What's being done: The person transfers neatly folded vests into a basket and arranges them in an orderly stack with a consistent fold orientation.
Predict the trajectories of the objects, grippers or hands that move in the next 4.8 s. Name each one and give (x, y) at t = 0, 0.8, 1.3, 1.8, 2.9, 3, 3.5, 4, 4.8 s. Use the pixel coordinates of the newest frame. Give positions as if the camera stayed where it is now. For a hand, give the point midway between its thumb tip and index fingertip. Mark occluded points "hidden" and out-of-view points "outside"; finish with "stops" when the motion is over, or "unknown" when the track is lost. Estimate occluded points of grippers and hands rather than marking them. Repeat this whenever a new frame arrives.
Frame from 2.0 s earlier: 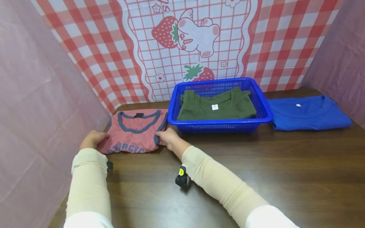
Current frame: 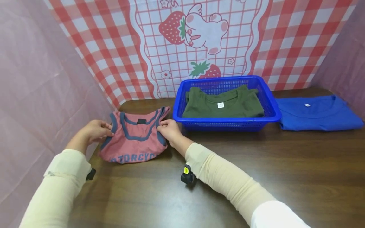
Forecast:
pink vest with gray-blue trim: (135, 139) (130, 142) (130, 133) (130, 126) (141, 119) (143, 118) (154, 115) (168, 112) (188, 106)
left hand: (118, 132) (115, 130) (113, 119) (111, 110) (119, 103) (120, 102) (130, 99) (143, 96) (164, 90)
right hand: (162, 127) (155, 123) (158, 115) (160, 106) (175, 97) (177, 97) (188, 93) (199, 90) (219, 84)

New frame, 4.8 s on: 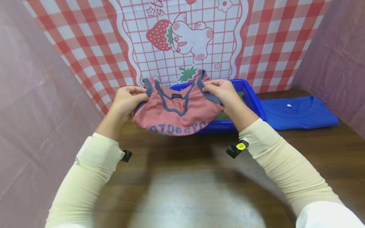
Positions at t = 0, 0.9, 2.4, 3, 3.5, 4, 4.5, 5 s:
pink vest with gray-blue trim: (177, 110) (196, 100) (209, 105) stops
left hand: (152, 95) (170, 87) (183, 101) (183, 101) (188, 101) (199, 109) (211, 114) (219, 117)
right hand: (205, 88) (225, 78) (241, 95) (240, 96) (245, 97) (254, 98) (265, 105) (274, 109)

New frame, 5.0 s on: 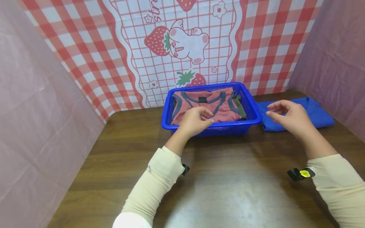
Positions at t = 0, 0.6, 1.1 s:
left hand: (216, 118) (231, 125) (245, 134)
right hand: (270, 110) (281, 110) (292, 110)

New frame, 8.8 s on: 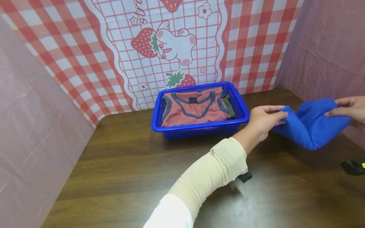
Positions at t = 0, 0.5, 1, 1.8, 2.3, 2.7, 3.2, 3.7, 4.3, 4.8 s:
blue folded vest: (311, 127) (313, 120) (308, 109) (291, 98) (267, 93) (244, 91) (223, 91) (205, 89) (194, 109) (195, 110)
left hand: (289, 111) (286, 105) (279, 93) (253, 82) (228, 79) (209, 80) (192, 84) (177, 87) (175, 104) (175, 113)

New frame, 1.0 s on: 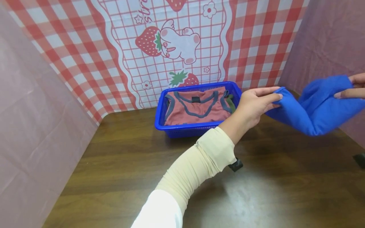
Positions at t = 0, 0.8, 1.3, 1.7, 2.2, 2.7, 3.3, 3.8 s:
blue folded vest: (313, 110) (296, 98) (271, 93) (248, 91) (227, 90) (209, 88) (197, 108) (198, 110)
left hand: (283, 93) (257, 81) (233, 78) (214, 79) (196, 83) (181, 86) (178, 103) (178, 112)
right hand: (337, 89) (318, 81) (294, 76) (271, 75) (250, 77) (231, 77) (220, 96) (221, 103)

